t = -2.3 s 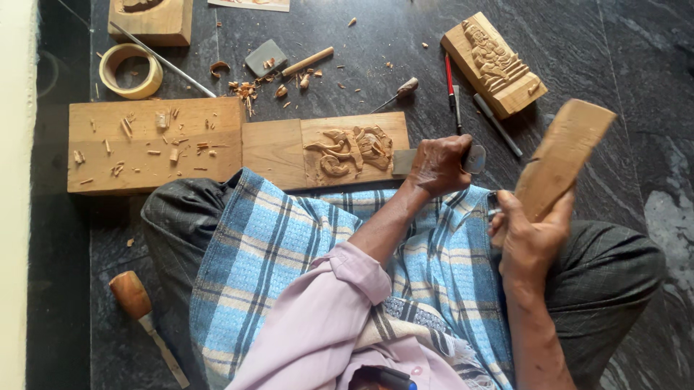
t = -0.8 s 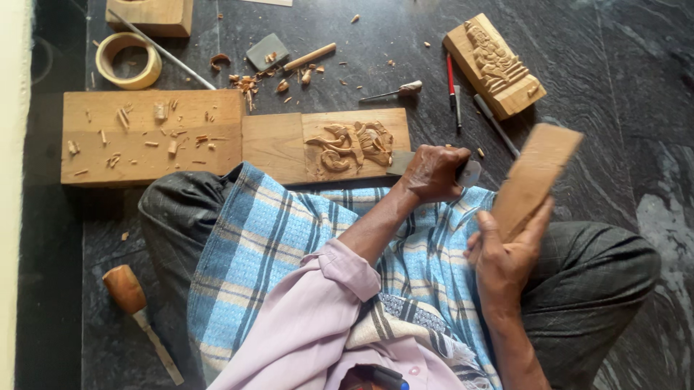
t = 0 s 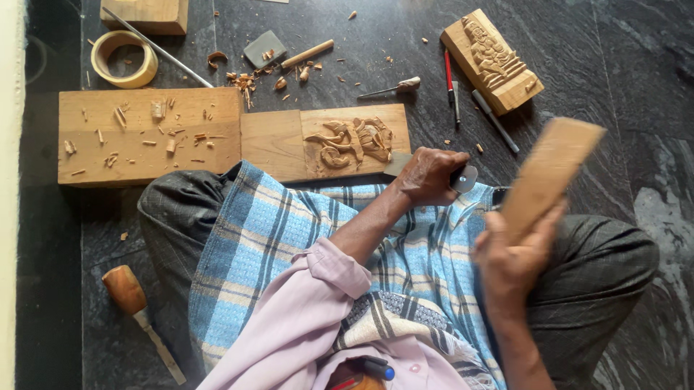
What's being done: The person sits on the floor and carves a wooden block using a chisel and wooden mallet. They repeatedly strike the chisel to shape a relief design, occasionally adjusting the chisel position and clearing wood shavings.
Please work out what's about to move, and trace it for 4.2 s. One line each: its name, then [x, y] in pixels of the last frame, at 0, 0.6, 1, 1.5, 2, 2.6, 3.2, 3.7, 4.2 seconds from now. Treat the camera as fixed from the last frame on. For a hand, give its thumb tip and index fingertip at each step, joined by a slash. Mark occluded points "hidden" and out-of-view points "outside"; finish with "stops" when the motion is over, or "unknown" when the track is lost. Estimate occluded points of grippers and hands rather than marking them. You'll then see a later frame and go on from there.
wide flat metal chisel: [400, 164] [409, 172] [405, 166] [404, 163] [402, 164] [402, 166] [399, 165] [410, 161] [410, 152]
flat wooden striking stick (mallet): [544, 182] [562, 183] [582, 188] [519, 186] [533, 190] [563, 186] [528, 189] [586, 180] [560, 160]
left hand: [458, 182]/[466, 164] [466, 195]/[470, 187] [464, 175]/[465, 165] [465, 172]/[462, 163] [459, 185]/[459, 173] [461, 180]/[465, 164] [458, 181]/[456, 171] [471, 171]/[469, 164] [473, 150]/[472, 143]
right hand: [491, 217]/[561, 193] [503, 212]/[566, 191] [516, 216]/[598, 196] [477, 215]/[543, 175] [485, 216]/[550, 191] [493, 222]/[570, 195] [478, 218]/[546, 196] [511, 218]/[596, 199] [502, 198]/[571, 169]

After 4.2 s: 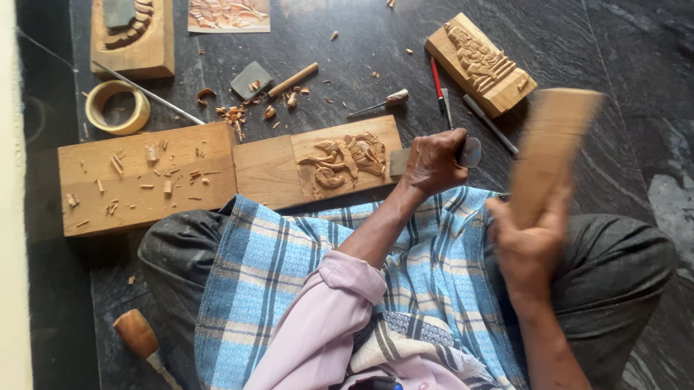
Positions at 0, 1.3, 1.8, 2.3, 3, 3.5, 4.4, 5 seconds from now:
flat wooden striking stick (mallet): [548, 160] [509, 157] [597, 152] [577, 142] [558, 153] [560, 157] [494, 157] [494, 158]
right hand: [492, 204]/[561, 168] [484, 196]/[538, 153] [530, 185]/[586, 158] [513, 189]/[587, 156] [506, 194]/[569, 161] [507, 197]/[576, 158] [472, 206]/[524, 157] [471, 207]/[519, 158]

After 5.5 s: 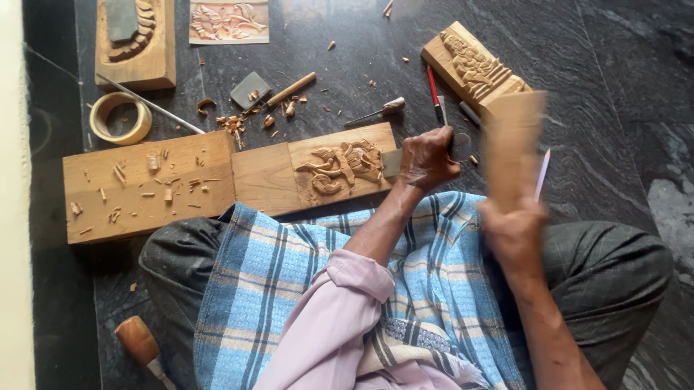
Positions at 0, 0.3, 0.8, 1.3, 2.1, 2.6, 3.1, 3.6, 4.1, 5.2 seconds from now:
wide flat metal chisel: [393, 163] [393, 162] [404, 158] [400, 161] [413, 166] [399, 162] [421, 178] [404, 169] stops
flat wooden striking stick (mallet): [511, 156] [499, 158] [613, 145] [530, 155] [600, 154] [512, 176] [610, 178] [595, 152] [609, 116] [561, 135]
left hand: [454, 149]/[448, 143] [454, 151]/[450, 143] [466, 147]/[461, 142] [460, 152]/[457, 143] [470, 178]/[470, 169] [457, 170]/[457, 156] [488, 191]/[485, 176] [465, 148]/[459, 147] stops
right hand: [483, 198]/[523, 155] [472, 202]/[522, 156] [543, 186]/[624, 150] [496, 197]/[549, 153] [543, 181]/[581, 155] [466, 214]/[529, 181] [540, 204]/[586, 187] [528, 191]/[594, 158] [547, 175]/[604, 142] [510, 183]/[562, 141]

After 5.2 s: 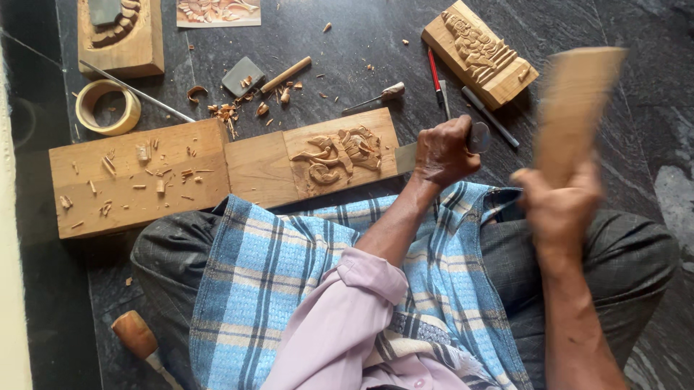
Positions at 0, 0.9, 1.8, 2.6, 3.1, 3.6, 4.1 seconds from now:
wide flat metal chisel: [407, 158] [409, 149] [401, 145] [407, 148] [403, 145] stops
flat wooden striking stick (mallet): [568, 122] [560, 129] [539, 111] [575, 116] [519, 113] [584, 102] [564, 108]
left hand: [471, 139]/[466, 135] [474, 140]/[469, 131] [466, 128]/[459, 118] [470, 129]/[466, 126] [468, 123]/[461, 117] [469, 121]/[463, 116] [465, 126]/[459, 119]
right hand: [515, 172]/[569, 128] [513, 167]/[561, 126] [495, 162]/[540, 114] [525, 153]/[566, 115] [497, 166]/[548, 109] [529, 151]/[594, 102] [507, 159]/[550, 121]

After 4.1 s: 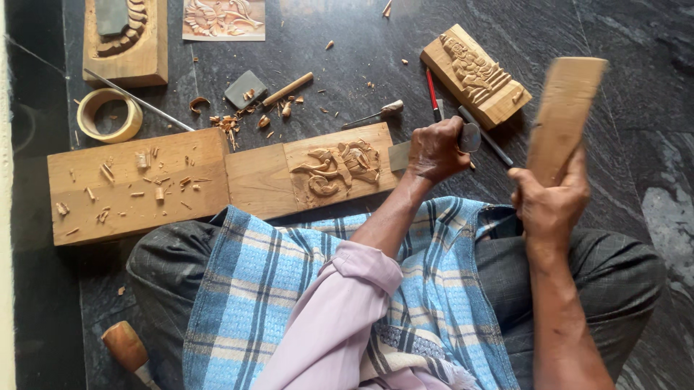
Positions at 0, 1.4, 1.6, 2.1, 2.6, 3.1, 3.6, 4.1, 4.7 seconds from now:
flat wooden striking stick (mallet): [561, 128] [570, 124] [532, 133] [537, 129] [569, 131] [572, 125] [497, 148] [564, 129] [551, 128]
right hand: [504, 175]/[546, 139] [521, 167]/[575, 123] [500, 179]/[554, 131] [499, 181]/[551, 135] [517, 174]/[575, 130] [518, 169]/[576, 126] [495, 184]/[553, 136] [499, 181]/[547, 137] [489, 178]/[526, 142]

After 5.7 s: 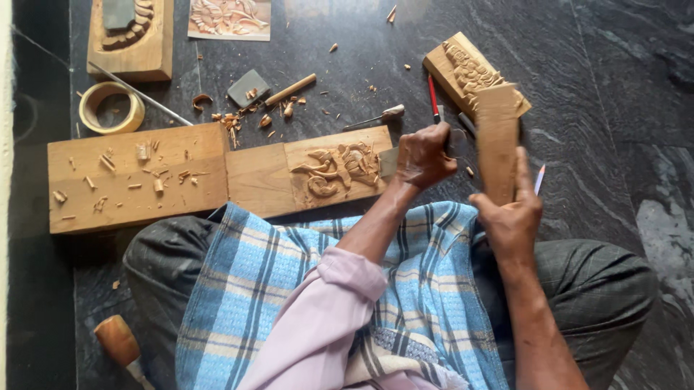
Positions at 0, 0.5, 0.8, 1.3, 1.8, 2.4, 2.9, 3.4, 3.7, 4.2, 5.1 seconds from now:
wide flat metal chisel: [389, 161] [397, 147] [397, 147] [396, 148] [397, 148] [395, 147] stops
flat wooden striking stick (mallet): [498, 149] [546, 144] [564, 124] [498, 130] [514, 115] [580, 92] [568, 93] [580, 85] [530, 96] [494, 108] [555, 85]
left hand: [452, 144]/[446, 140] [457, 120]/[455, 122] [457, 126]/[453, 122] [457, 131]/[453, 124] [457, 125]/[454, 122] [453, 117]/[452, 123] [454, 120]/[451, 117] [453, 113]/[450, 113] [453, 119]/[449, 114] [447, 117]/[442, 115] [449, 113]/[443, 110]
right hand: [476, 194]/[531, 143] [502, 184]/[554, 141] [511, 173]/[576, 128] [491, 174]/[536, 117] [516, 154]/[565, 103] [528, 141]/[591, 94] [524, 144]/[585, 95] [528, 139]/[587, 94] [500, 151]/[549, 98] [490, 152]/[521, 94] [511, 134]/[554, 94]

